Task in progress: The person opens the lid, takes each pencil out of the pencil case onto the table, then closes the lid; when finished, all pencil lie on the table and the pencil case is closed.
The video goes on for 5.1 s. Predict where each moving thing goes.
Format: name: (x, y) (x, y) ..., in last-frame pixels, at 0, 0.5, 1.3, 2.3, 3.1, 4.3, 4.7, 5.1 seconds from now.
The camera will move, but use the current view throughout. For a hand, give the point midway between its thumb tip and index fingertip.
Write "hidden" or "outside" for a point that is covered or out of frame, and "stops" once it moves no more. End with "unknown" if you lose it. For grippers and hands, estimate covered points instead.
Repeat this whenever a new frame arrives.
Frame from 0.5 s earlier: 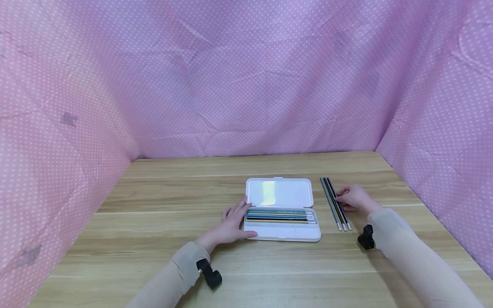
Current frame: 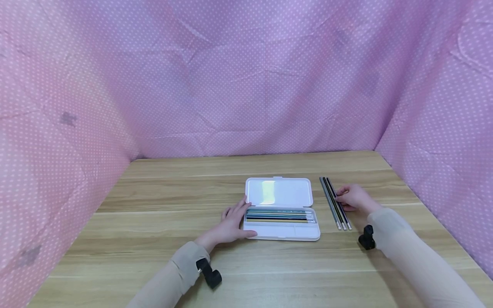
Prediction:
dark blue striped pencil: (280, 218) (280, 218) (280, 218) (280, 218) (278, 217) (280, 215) (280, 208) (283, 200)
right hand: (337, 201) (338, 201) (312, 191) (273, 215) (277, 220) (278, 220) (279, 213) (283, 204)

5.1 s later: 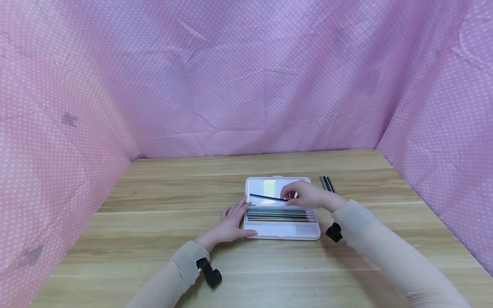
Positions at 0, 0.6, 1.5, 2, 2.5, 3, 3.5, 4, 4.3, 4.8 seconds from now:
dark blue striped pencil: (283, 200) (297, 195) (331, 197) (349, 192) (353, 196) (349, 198) (346, 200) (345, 202) stops
right hand: (283, 204) (297, 199) (330, 198) (346, 192) (350, 197) (348, 199) (346, 201) stops

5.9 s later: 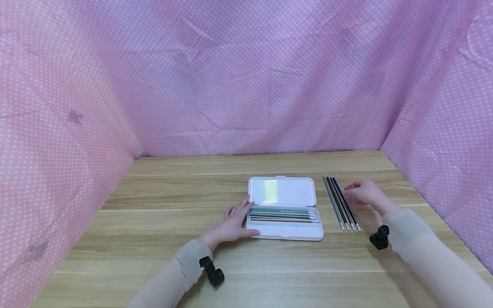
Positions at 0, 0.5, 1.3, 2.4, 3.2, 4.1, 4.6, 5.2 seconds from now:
teal striped pencil: (283, 216) (283, 216) (283, 216) (283, 216) (282, 214) (283, 211) (281, 202) (293, 188)
right hand: (345, 194) (317, 182) (281, 205) (281, 218) (281, 221) (280, 216) (279, 205) (290, 187)

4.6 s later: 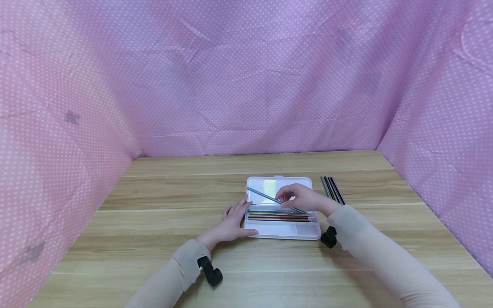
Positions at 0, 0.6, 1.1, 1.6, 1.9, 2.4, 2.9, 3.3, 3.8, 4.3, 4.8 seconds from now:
teal striped pencil: (279, 202) (291, 188) (308, 184) (330, 186) (345, 187) (352, 196) (351, 199) (350, 201) stops
right hand: (277, 205) (288, 187) (304, 184) (324, 186) (342, 186) (348, 198) stops

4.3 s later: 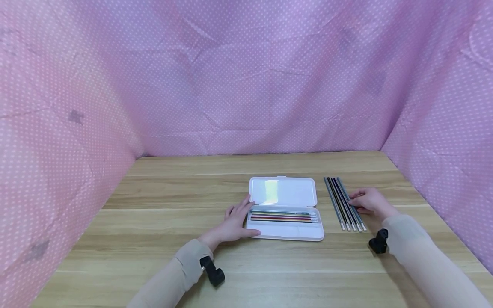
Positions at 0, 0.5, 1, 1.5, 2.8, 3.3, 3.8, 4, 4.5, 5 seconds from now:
right hand: (351, 204) (350, 202) (348, 194) (329, 194) (277, 210) (272, 213) (274, 217) stops

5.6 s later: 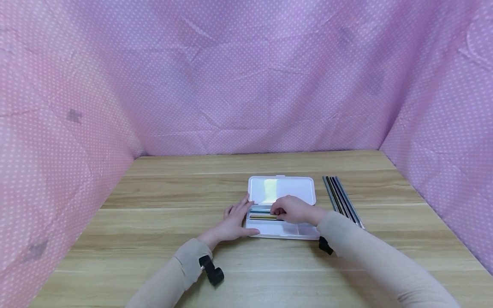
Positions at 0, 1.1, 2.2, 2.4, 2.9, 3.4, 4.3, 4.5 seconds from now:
yellow pencil: (281, 216) (284, 197) (318, 188) (327, 187) (348, 190) (357, 199) stops
right hand: (273, 219) (279, 199) (313, 182) (322, 181) (342, 184) (353, 191) (350, 195) (350, 195)

